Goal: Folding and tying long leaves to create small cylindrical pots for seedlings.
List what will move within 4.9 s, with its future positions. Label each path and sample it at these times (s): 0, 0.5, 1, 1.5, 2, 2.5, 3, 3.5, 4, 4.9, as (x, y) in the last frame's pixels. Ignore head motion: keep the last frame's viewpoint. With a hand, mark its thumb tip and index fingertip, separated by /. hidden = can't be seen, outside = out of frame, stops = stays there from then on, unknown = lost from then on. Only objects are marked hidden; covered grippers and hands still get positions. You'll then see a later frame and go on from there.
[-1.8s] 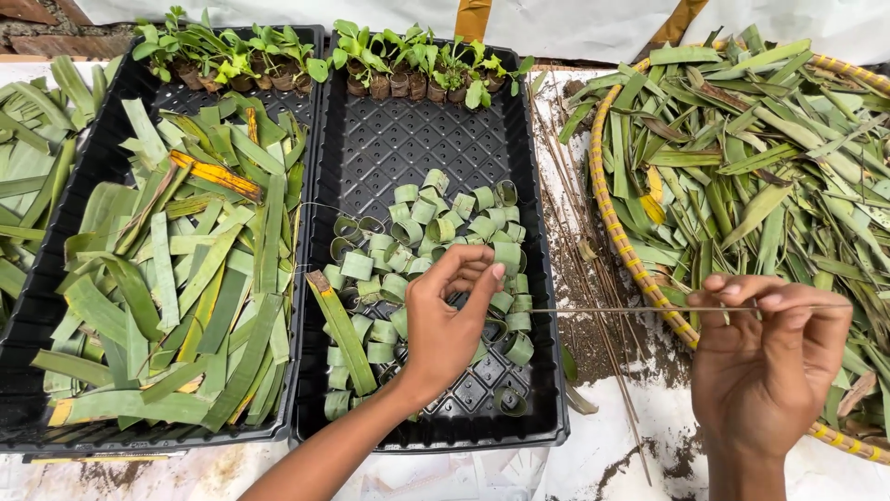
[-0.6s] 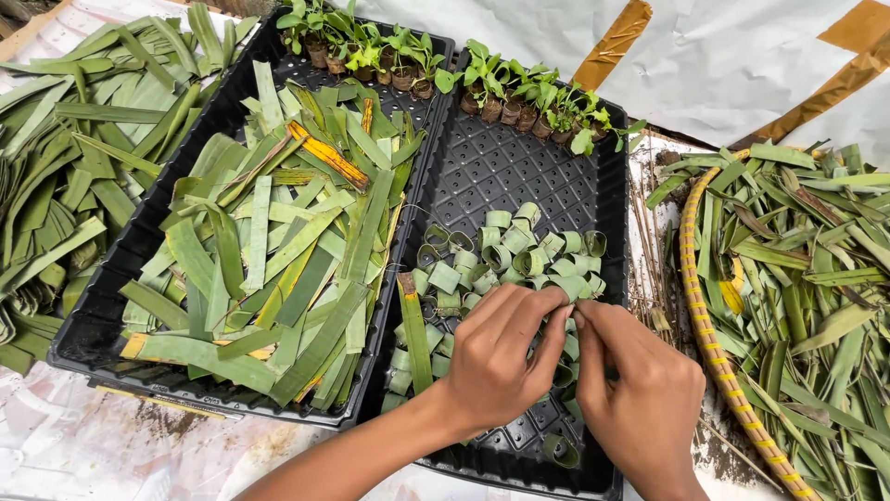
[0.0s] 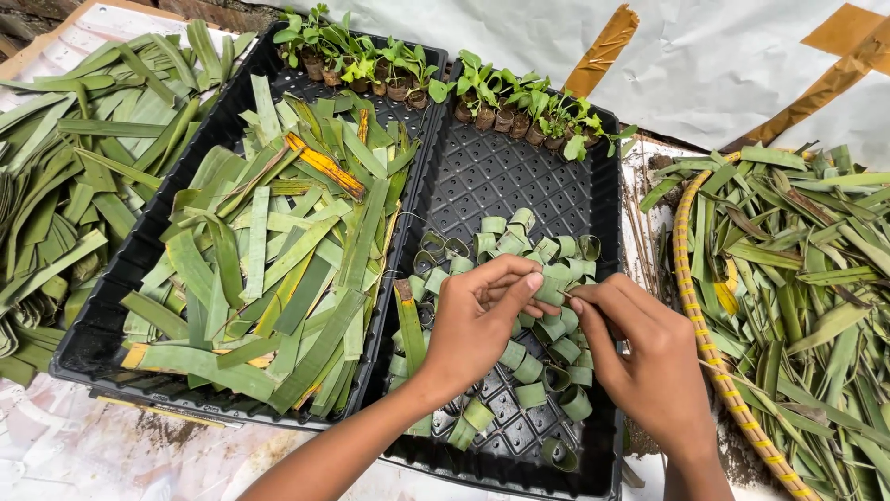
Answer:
rolled green leaf ring: (552, 287) (544, 289) (537, 283) (540, 277) (549, 279) (550, 282) (558, 274) (552, 274) (558, 269) hidden
thin wooden stick: (699, 362) (683, 358) (680, 358) (678, 354) (678, 366) hidden hidden hidden hidden (595, 337)
left hand: (543, 283)/(552, 285) (541, 277)/(551, 289) (532, 272)/(545, 280) (527, 271)/(540, 271) (541, 290)/(546, 276) (550, 295)/(545, 301) (561, 293)/(551, 298) (547, 281)/(558, 274) (514, 264)/(536, 248) (316, 296)/(309, 278)
right hand: (577, 306)/(567, 303) (571, 305)/(562, 308) (574, 297)/(559, 298) (564, 287)/(562, 295) (562, 295)/(553, 292) (559, 296)/(553, 302) (571, 287)/(559, 281) (563, 285)/(559, 278) (574, 272)/(572, 273) (497, 325)/(509, 333)

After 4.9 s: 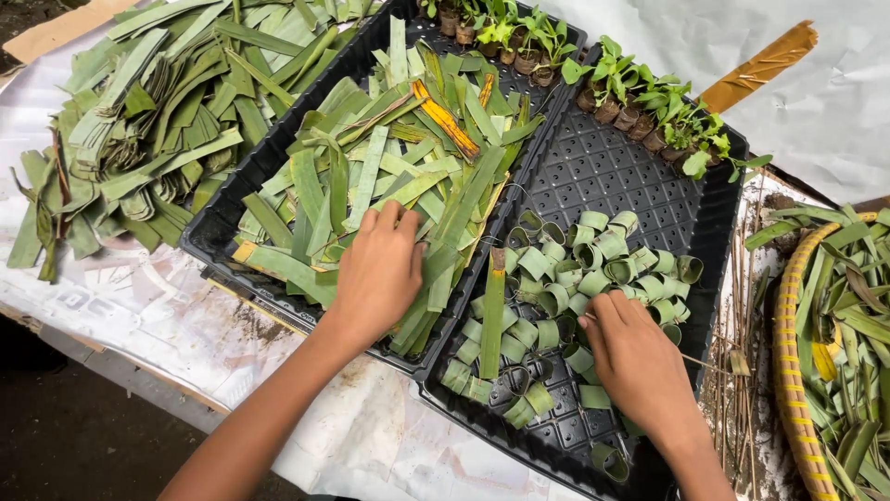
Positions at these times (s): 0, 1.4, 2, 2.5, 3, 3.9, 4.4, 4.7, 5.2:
thin wooden stick: (691, 360) hidden (753, 380) hidden hidden hidden hidden hidden (698, 366)
dark green leaf strip: hidden (581, 316) (721, 309) (683, 323) (686, 287) (659, 273) (694, 276) (690, 283) (654, 240)
left hand: (418, 246)/(415, 227) (532, 327)/(551, 312) (689, 323)/(710, 314) (697, 323)/(694, 301) (681, 294)/(681, 294) (639, 267)/(673, 249) (652, 263)/(680, 264) (689, 293)/(688, 279) (645, 248)/(647, 247)
right hand: (586, 321)/(595, 332) (609, 289)/(618, 269) (782, 300)/(818, 283) (741, 302)/(735, 294) (710, 291)/(709, 265) (649, 301)/(678, 283) (700, 284)/(694, 300) (693, 286)/(686, 300) (589, 328)/(599, 334)

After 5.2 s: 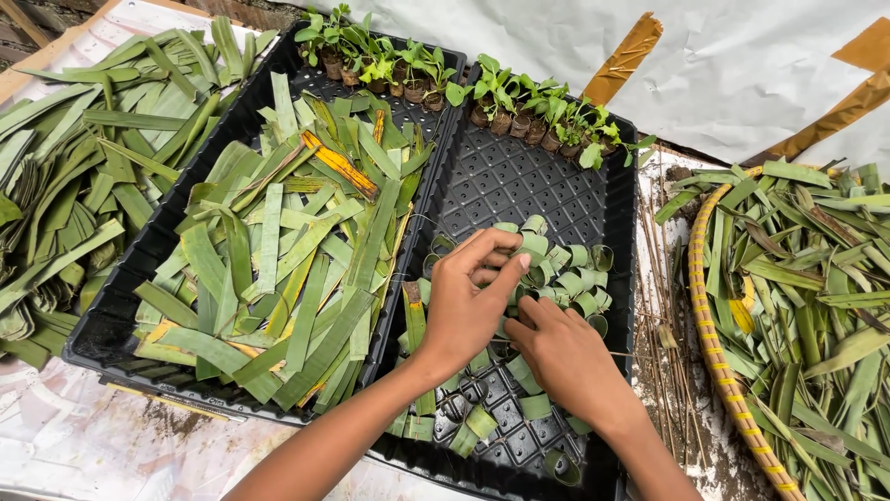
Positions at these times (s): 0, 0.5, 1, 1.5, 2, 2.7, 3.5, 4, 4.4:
thin wooden stick: (616, 354) hidden hidden hidden (685, 359) hidden hidden hidden hidden
dark green leaf strip: (533, 248) (551, 261) (554, 278) (552, 275) (555, 281) (551, 282) (553, 276) stops
left hand: (525, 258)/(528, 256) (542, 271)/(546, 266) (544, 287)/(547, 281) (541, 280)/(549, 270) (544, 270)/(551, 283) (543, 270)/(553, 281) (545, 280)/(555, 269) (545, 283)/(553, 276) (556, 288)/(558, 290)
right hand: (511, 339)/(523, 341) (568, 289)/(558, 280) (570, 291)/(562, 287) (567, 291)/(560, 291) (574, 294)/(563, 287) (566, 304)/(568, 290) (568, 293)/(562, 292) (569, 289)/(563, 294) (567, 294)/(559, 298)

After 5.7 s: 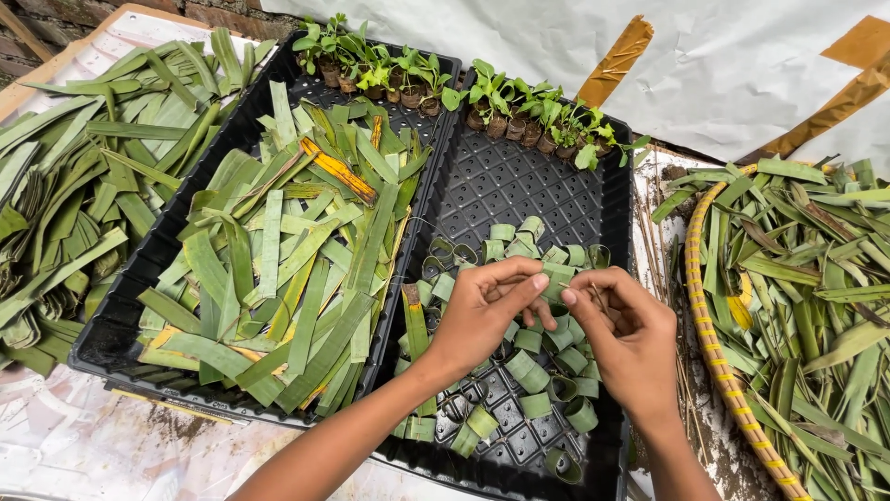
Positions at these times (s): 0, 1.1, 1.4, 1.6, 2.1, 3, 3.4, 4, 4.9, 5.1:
dark green leaf strip: (558, 284) (541, 301) hidden hidden hidden hidden hidden hidden hidden hidden
broad green leaf strip: hidden hidden hidden hidden hidden (323, 294) (310, 287) (298, 314) (310, 314) (307, 321)
left hand: (550, 282)/(560, 287) (512, 264)/(530, 258) (518, 273)/(538, 266) (491, 292)/(503, 290) (325, 343)/(324, 312) (311, 321)/(315, 312) (290, 317)/(298, 320) (270, 316)/(274, 291) (295, 319)/(305, 314) (300, 321)/(302, 320)
right hand: (566, 297)/(565, 292) (537, 333)/(532, 338) (561, 312)/(556, 310) (507, 330)/(501, 321) (350, 319)/(341, 305) (336, 270)/(317, 254) (345, 270)/(335, 244) (346, 320)/(331, 308) (317, 296)/(337, 309) (312, 306)/(329, 316)

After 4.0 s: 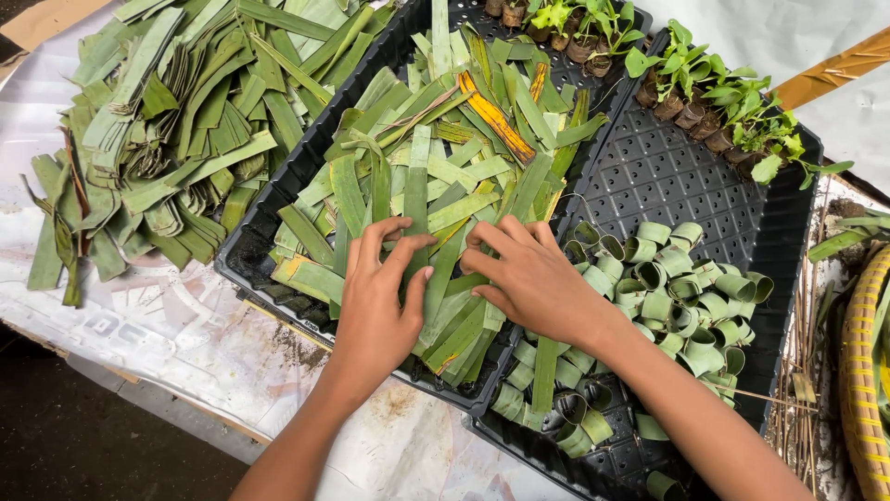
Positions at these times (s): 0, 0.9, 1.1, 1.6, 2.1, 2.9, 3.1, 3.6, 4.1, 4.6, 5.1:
broad green leaf strip: (442, 271) (477, 282) (471, 288) (562, 213) (637, 282) (744, 368) (732, 356) (712, 358) (712, 345) (728, 346) (733, 344)
left hand: (422, 269)/(433, 244) (453, 281)/(463, 277) (452, 283)/(455, 282) (487, 270)/(478, 211) (613, 302)/(626, 283) (748, 351)/(739, 323) (722, 354)/(729, 329) (696, 339)/(713, 341) (689, 329)/(709, 324) (709, 351)/(732, 338) (733, 352)/(728, 338)
right hand: (481, 288)/(470, 271) (503, 269)/(512, 286) (496, 278)/(502, 290) (571, 228)/(569, 232) (664, 290)/(648, 295) (761, 378)/(773, 356) (778, 377)/(761, 357) (742, 374)/(752, 354) (687, 393)/(733, 351) (722, 369)/(723, 360) (733, 368)/(721, 369)

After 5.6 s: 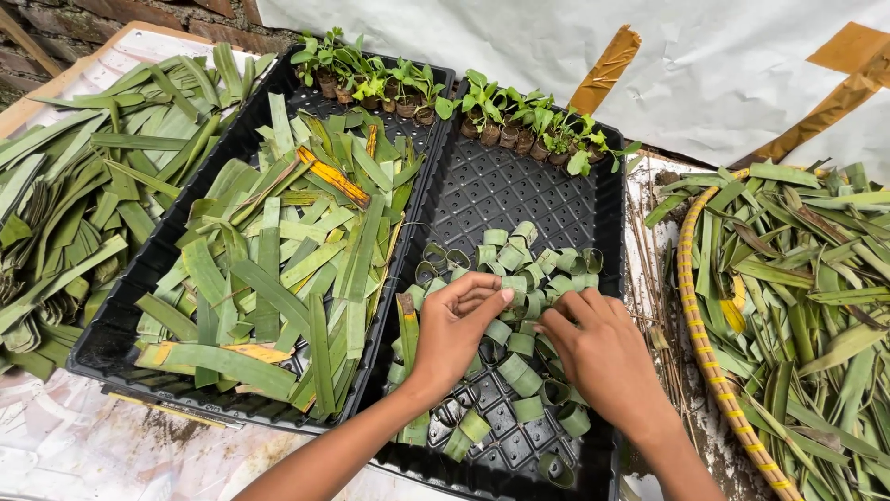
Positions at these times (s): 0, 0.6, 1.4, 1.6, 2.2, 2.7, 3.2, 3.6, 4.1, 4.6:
broad green leaf strip: (513, 289) (526, 297) (530, 311) (532, 317) (528, 303) (525, 313) (521, 321) (521, 324) (516, 319) (514, 317)
left hand: (512, 297)/(513, 289) (521, 309)/(519, 298) (526, 319)/(522, 314) (524, 322)/(525, 318) (516, 315)/(521, 307) (521, 307)/(525, 308) (515, 319)/(514, 320) (517, 322)/(517, 323) (513, 313)/(512, 320) (513, 309)/(516, 316)

